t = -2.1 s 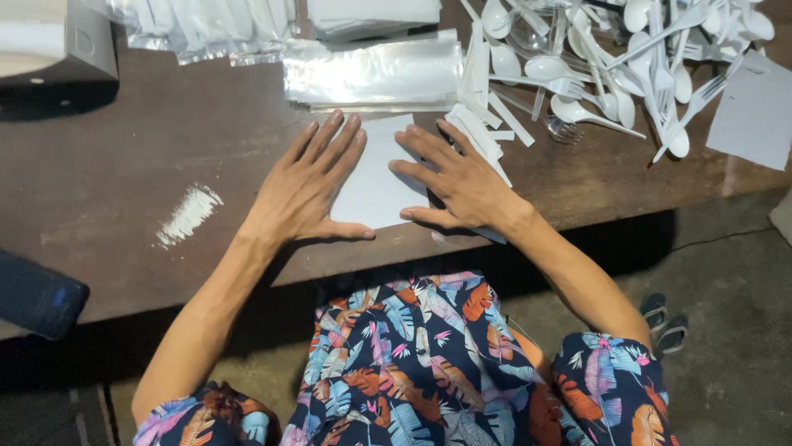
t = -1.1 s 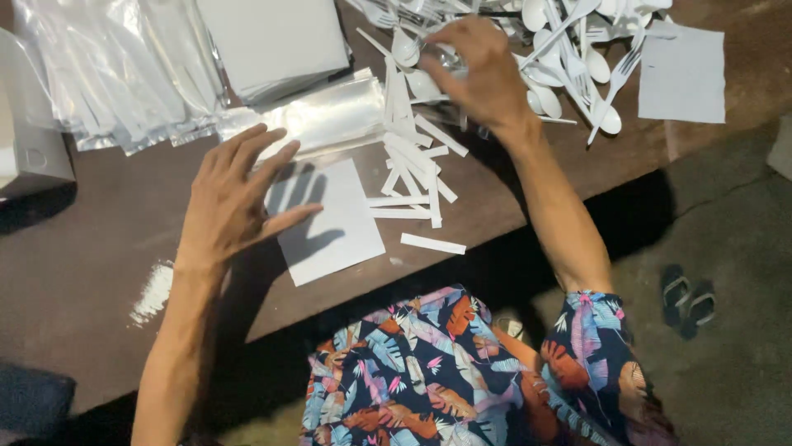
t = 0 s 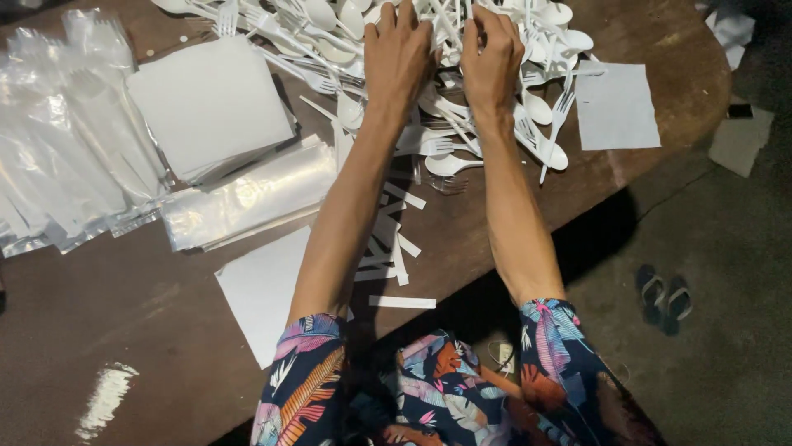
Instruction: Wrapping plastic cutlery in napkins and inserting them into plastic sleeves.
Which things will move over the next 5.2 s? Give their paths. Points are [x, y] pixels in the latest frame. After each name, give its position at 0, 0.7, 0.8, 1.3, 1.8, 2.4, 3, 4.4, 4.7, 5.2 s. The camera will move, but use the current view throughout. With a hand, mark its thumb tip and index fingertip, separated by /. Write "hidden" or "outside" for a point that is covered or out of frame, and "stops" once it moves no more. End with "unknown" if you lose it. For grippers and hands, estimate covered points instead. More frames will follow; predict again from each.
white plastic spoon and fork pair: hidden hidden hidden hidden hidden hidden hidden [190, 194] [191, 214] [198, 214]
left hand: [436, 49]/[420, 32] [420, 59]/[410, 24] [413, 54]/outside [425, 27]/[417, 28] [412, 3]/outside [404, 50]/[394, 32] [385, 8]/[358, 8] [120, 184]/[93, 193] [142, 204]/[93, 210] [157, 205]/[142, 190]
right hand: [472, 20]/[473, 6] [472, 16]/outside [469, 18]/[470, 1] [460, 23]/[458, 6] [472, 18]/[470, 3] [481, 22]/outside [487, 9]/outside [240, 202]/[235, 192] [247, 224]/[242, 214] [253, 237]/[243, 216]

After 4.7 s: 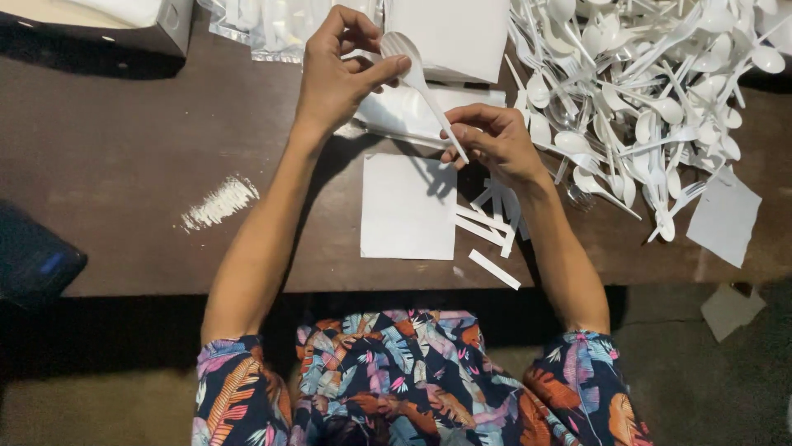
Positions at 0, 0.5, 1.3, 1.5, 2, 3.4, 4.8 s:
white paper napkin: [408, 207] [408, 207] [408, 207] [408, 207] [408, 207] [408, 207] [406, 184]
white plastic spoon and fork pair: [424, 94] [425, 98] [424, 99] [420, 107] [412, 127] [414, 188] [409, 176]
left hand: [407, 62]/[372, 41] [409, 70]/[406, 50] [400, 79]/[393, 64] [399, 85]/[393, 73] [379, 96]/[375, 90] [388, 150]/[389, 148] [384, 145]/[385, 139]
right hand: [453, 131]/[444, 121] [450, 144]/[445, 122] [450, 129]/[456, 121] [445, 133]/[452, 128] [437, 167]/[444, 159] [460, 159]/[465, 139] [407, 202]/[408, 196]

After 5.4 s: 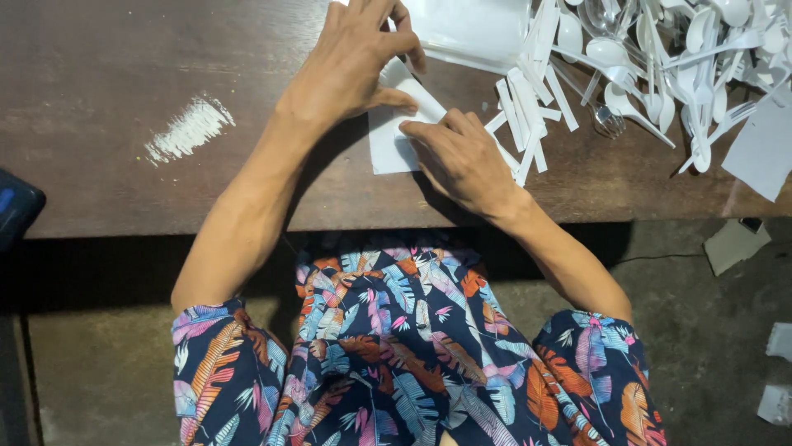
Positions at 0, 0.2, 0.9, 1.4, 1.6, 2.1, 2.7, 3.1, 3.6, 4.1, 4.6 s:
white paper napkin: [403, 121] [416, 125] [414, 107] [421, 85] [415, 90] [391, 77] [386, 58] [388, 47] [398, 57] [429, 19] outside
white plastic spoon and fork pair: [418, 99] [419, 97] [428, 72] [435, 48] [430, 43] [407, 28] [392, 10] outside [400, 9] outside outside
left hand: [412, 113]/[416, 64] [412, 113]/[414, 58] [426, 91]/outside [451, 67]/[433, 57] [447, 67]/[425, 60] [423, 57]/[408, 42] [411, 35]/[385, 33] [405, 25]/outside [421, 34]/[411, 8] [400, 30]/[386, 28] outside
right hand: [412, 145]/[406, 129] [432, 111]/[443, 92] [441, 107]/[453, 98] [457, 89]/[469, 88] [441, 95]/[458, 77] [415, 90]/[414, 94] [413, 100]/[409, 88] [429, 84]/[421, 51] [419, 75]/[414, 63] [446, 41]/[445, 40] [468, 27]/[467, 28]

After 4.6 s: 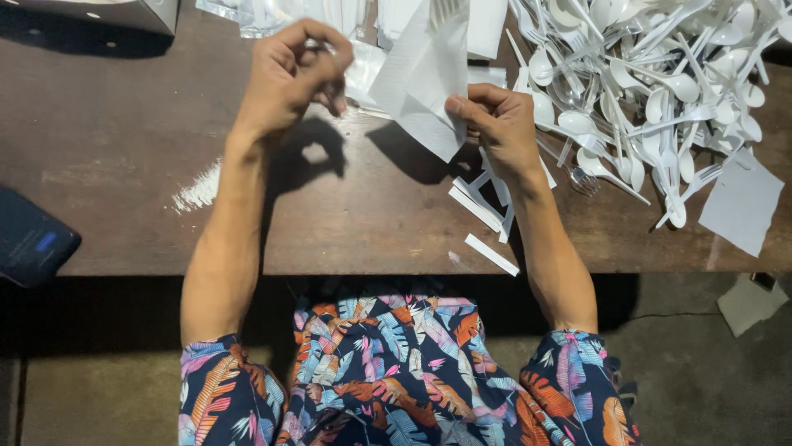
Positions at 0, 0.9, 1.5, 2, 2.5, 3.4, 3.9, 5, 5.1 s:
white paper napkin: [423, 84] [410, 120] [409, 102] [376, 66] [365, 43] [408, 83] [410, 93] [402, 91] [403, 92]
white plastic spoon and fork pair: [452, 52] [409, 84] [395, 81] [352, 53] [328, 40] [387, 65] [395, 70] [401, 81] [403, 82]
left hand: [350, 63]/[346, 53] [414, 113]/[432, 82] [413, 106]/[414, 99] [377, 58]/[372, 83] [360, 41]/[357, 72] [409, 92]/[405, 81] [413, 97]/[412, 81] [423, 108]/[407, 81] [423, 110]/[404, 84]
right hand: [450, 102]/[450, 103] [423, 141]/[420, 135] [416, 136]/[410, 133] [381, 154]/[434, 97] [429, 102]/[426, 97] [417, 118]/[413, 121] [433, 99]/[430, 106] [415, 125]/[421, 91] [414, 129]/[420, 96]

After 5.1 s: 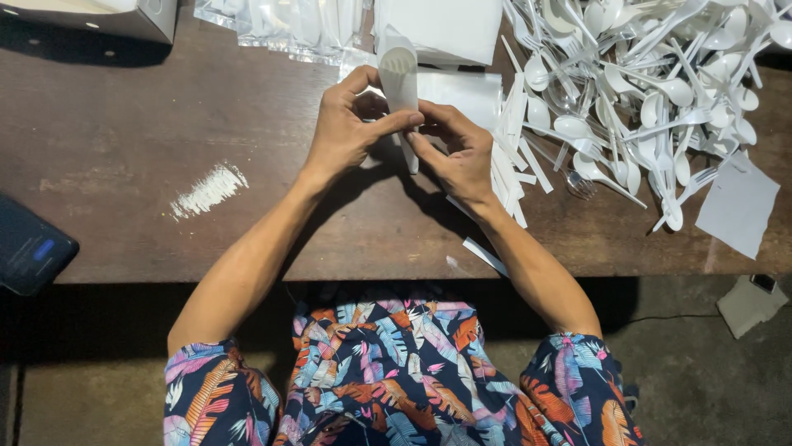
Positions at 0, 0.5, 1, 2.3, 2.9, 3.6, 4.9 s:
white paper napkin: [401, 99] [414, 105] [414, 108] [441, 103] [444, 116] [435, 127] [428, 131]
white plastic spoon and fork pair: [401, 89] [417, 87] [416, 88] [451, 84] [457, 101] [446, 110] [440, 115]
left hand: [421, 117]/[402, 92] [420, 118]/[418, 89] [411, 104]/[403, 94] [437, 146]/[431, 131] [430, 156]/[426, 147] [422, 121]/[423, 123] [428, 122]/[425, 114]
right hand: [412, 135]/[418, 103] [414, 132]/[424, 93] [412, 132]/[429, 97] [427, 113]/[437, 107] [469, 86]/[471, 115] [456, 94]/[459, 123] [445, 100]/[437, 108]

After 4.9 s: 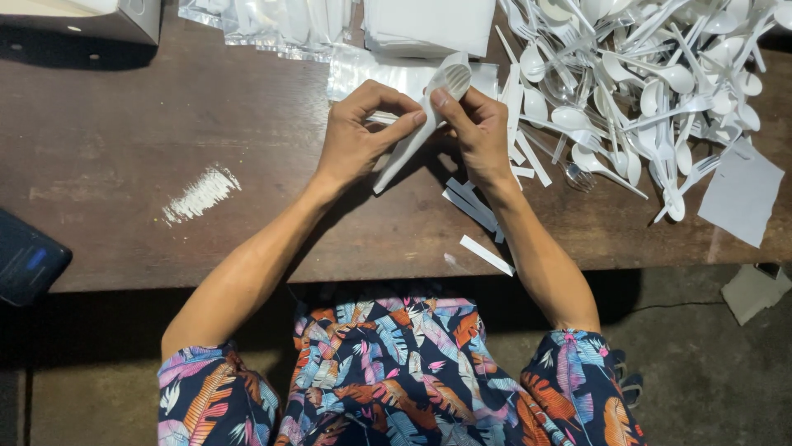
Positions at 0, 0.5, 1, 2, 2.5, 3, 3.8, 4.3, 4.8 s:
white paper napkin: [421, 126] [421, 127] [423, 127] [463, 104] [464, 103] [433, 120] [436, 116] [510, 74] [537, 67]
white plastic spoon and fork pair: [432, 109] [432, 110] [434, 108] [480, 85] [479, 85] [446, 100] [449, 97] [528, 61] [558, 57]
left hand: [420, 117]/[417, 109] [417, 119]/[416, 117] [428, 127]/[421, 116] [435, 146]/[444, 153] [423, 134]/[428, 120] [429, 131]/[426, 103] [426, 135]/[421, 98] [430, 149]/[431, 136] [455, 124]/[453, 94]
right hand: [437, 94]/[430, 102] [433, 96]/[427, 99] [426, 100]/[433, 102] [485, 68]/[482, 74] [478, 73]/[475, 72] [441, 91]/[444, 96] [443, 96]/[442, 87] [531, 48]/[530, 46] [568, 40]/[565, 47]

